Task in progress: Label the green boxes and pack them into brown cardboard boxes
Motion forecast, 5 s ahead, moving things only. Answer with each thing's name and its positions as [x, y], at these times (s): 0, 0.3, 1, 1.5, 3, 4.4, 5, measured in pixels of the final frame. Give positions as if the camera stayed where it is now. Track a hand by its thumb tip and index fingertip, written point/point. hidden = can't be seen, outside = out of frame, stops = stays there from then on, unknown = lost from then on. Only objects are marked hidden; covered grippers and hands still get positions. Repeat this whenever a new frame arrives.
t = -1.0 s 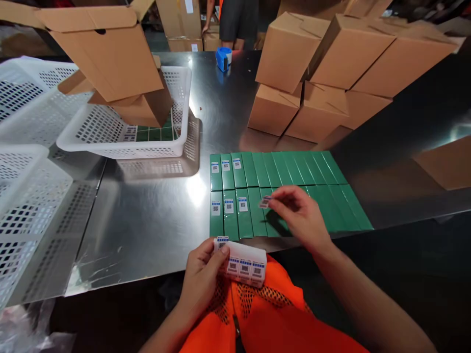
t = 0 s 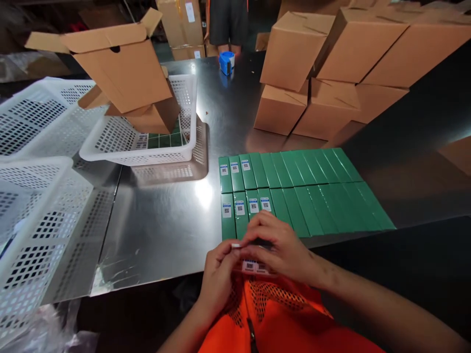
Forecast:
sheet of QR code labels: [250, 263] [252, 259] [249, 251] [239, 243] [244, 225] [241, 223] [233, 265]
small QR code sticker: [236, 246] [255, 231] [258, 163] stops
small QR code sticker: hidden [275, 263] [273, 258] [260, 237] [293, 235] hidden [300, 195]
small QR code sticker: hidden [260, 262] [257, 256] [244, 240] [252, 212] [248, 208] [247, 243]
small QR code sticker: hidden [248, 264] [245, 256] [233, 243] [240, 209] [237, 204] [237, 233]
small QR code sticker: hidden [235, 264] [234, 257] [221, 247] [229, 204] [227, 198] [227, 222]
left hand: [240, 246]/[246, 253] [234, 235]/[237, 252] [230, 232]/[231, 249] [214, 222]/[226, 226] [237, 209]/[223, 205] [236, 201]/[223, 199] [238, 226]/[228, 225]
right hand: [244, 248]/[242, 245] [265, 225]/[260, 229] [258, 164]/[260, 147] [258, 227]/[252, 199] [264, 212]/[255, 205] [285, 228]/[279, 232] [285, 198]/[284, 180]

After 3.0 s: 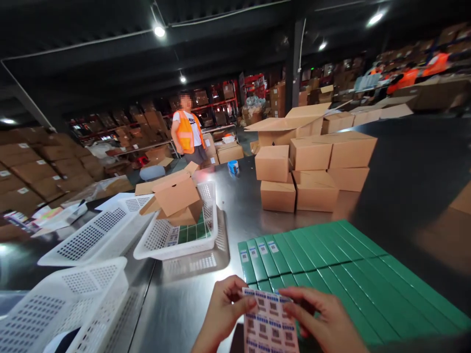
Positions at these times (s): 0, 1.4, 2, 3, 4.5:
sheet of QR code labels: [269, 324] [266, 321] outside outside outside
small QR code sticker: [286, 309] [289, 298] [300, 282] [298, 287] [298, 287]
small QR code sticker: [273, 305] [268, 299] [276, 349] [271, 310] [276, 232]
small QR code sticker: [261, 302] [257, 296] [263, 336] [259, 306] [254, 292]
small QR code sticker: [249, 296] [247, 289] [252, 320] [249, 297] [244, 286]
left hand: [257, 301]/[245, 299] [255, 290]/[244, 291] [262, 324]/[253, 325] [254, 298]/[248, 305] [250, 285]/[239, 294]
right hand: [283, 302]/[275, 296] [298, 316]/[297, 324] [302, 284]/[298, 262] [294, 279]/[294, 268] [273, 231]/[278, 229]

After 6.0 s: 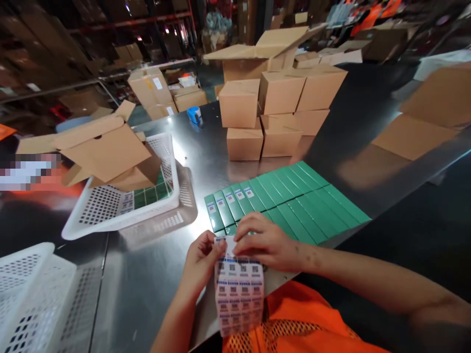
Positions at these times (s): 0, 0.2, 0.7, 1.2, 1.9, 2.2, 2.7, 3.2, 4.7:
sheet of QR code labels: [239, 286] [237, 288] [239, 285] [237, 289] [236, 293] [238, 303] [237, 297] [241, 299] [260, 280]
small QR code sticker: [231, 242] [257, 181] [258, 188] stops
small QR code sticker: [220, 241] [219, 237] [222, 237] [217, 235] [256, 234] [282, 217] [280, 222] stops
small QR code sticker: [255, 269] [251, 268] [252, 265] [249, 261] [251, 271] [254, 287] [251, 284] [255, 286] [274, 258]
small QR code sticker: [244, 268] [241, 266] [242, 262] [238, 260] [238, 269] [243, 282] [241, 277] [244, 279] [272, 262]
small QR code sticker: [232, 267] [229, 263] [230, 262] [228, 259] [227, 266] [230, 277] [228, 273] [231, 276] [250, 268]
small QR code sticker: [222, 266] [220, 261] [221, 260] [218, 258] [216, 265] [221, 272] [220, 269] [222, 271] [240, 273]
left hand: [226, 238]/[214, 247] [228, 237]/[214, 246] [228, 235]/[215, 244] [224, 235]/[212, 245] [218, 230]/[216, 245] [226, 237]/[220, 251] [225, 235]/[218, 250] [226, 235]/[221, 250] [230, 243]/[236, 228]
right hand: [239, 246]/[235, 249] [257, 180]/[258, 179] [254, 189]/[255, 174] [236, 213]/[237, 204] [262, 226]/[262, 225] [278, 215]/[277, 202] [278, 220]/[278, 202] [271, 215]/[275, 207] [266, 252]/[256, 239]

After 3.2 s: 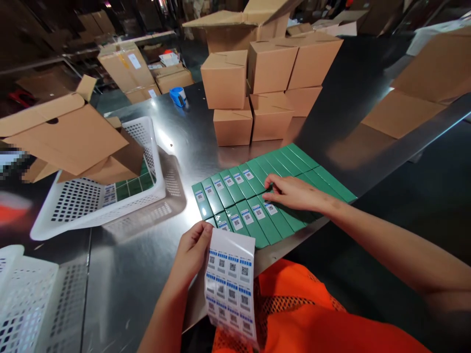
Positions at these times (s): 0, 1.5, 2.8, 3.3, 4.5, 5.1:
sheet of QR code labels: [231, 284] [250, 266] [272, 259] [272, 265] [273, 261] [273, 254]
small QR code sticker: [245, 271] [261, 243] [281, 201] stops
small QR code sticker: [233, 267] [250, 249] [269, 231] [272, 234] [257, 169] [258, 170]
small QR code sticker: [222, 263] [241, 254] [259, 235] [262, 238] [260, 232] [256, 227]
small QR code sticker: [212, 259] [228, 261] [247, 238] [251, 241] [248, 235] [245, 232]
left hand: [215, 224]/[211, 238] [218, 232]/[224, 216] [253, 234]/[247, 250] [255, 237]/[252, 251] [253, 230]/[249, 246] [251, 227]/[247, 243]
right hand: [262, 200]/[266, 192] [256, 238]/[246, 225] [280, 199]/[279, 179] [278, 200]/[282, 183] [257, 168]/[252, 153] [260, 224]/[255, 217]

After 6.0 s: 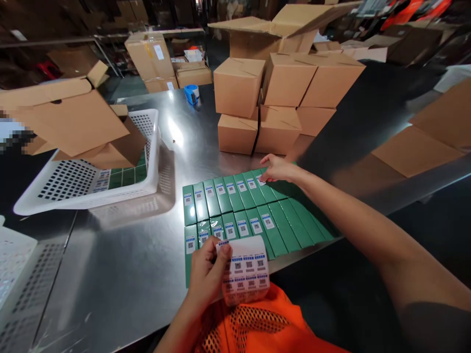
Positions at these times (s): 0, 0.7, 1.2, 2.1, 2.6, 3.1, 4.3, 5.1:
sheet of QR code labels: [245, 270] [243, 272] [252, 278] [250, 283] [251, 285] [249, 278] [242, 285] [241, 278]
small QR code sticker: [223, 245] [224, 245] [258, 236] [279, 218] stops
small QR code sticker: [261, 263] [257, 263] [267, 286] [267, 289] [266, 294] [264, 264] [281, 273] [292, 214]
small QR code sticker: [249, 264] [248, 264] [255, 284] [254, 287] [253, 291] [251, 267] [248, 249] [247, 247]
small QR code sticker: [238, 266] [236, 265] [243, 280] [242, 284] [241, 286] [239, 269] [236, 249] [235, 248]
small QR code sticker: hidden hidden hidden [230, 281] [229, 281] [228, 269] [224, 248] [223, 248]
right hand: [258, 181]/[259, 165] [235, 253]/[229, 239] [264, 230]/[261, 234] [277, 212]/[282, 193] [273, 207]/[274, 192] [260, 277]/[249, 251] [294, 277]/[283, 276] [288, 210]/[293, 197]

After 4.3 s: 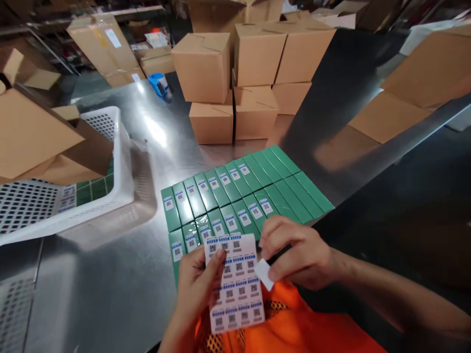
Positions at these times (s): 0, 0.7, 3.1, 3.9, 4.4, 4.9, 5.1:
sheet of QR code labels: [234, 282] [232, 276] [236, 261] [234, 276] [235, 275] [239, 281] [235, 275]
small QR code sticker: [265, 274] [278, 199] stops
small QR code sticker: [236, 244] [235, 243] [254, 164] stops
small QR code sticker: [224, 246] [223, 245] hidden [229, 243] [267, 157] [264, 160] [263, 160]
right hand: [280, 272]/[269, 273] [274, 196]/[277, 181] [235, 232]/[230, 224] [227, 247]/[229, 250] [262, 156]/[266, 141] [261, 161]/[265, 144] [248, 172]/[250, 160]

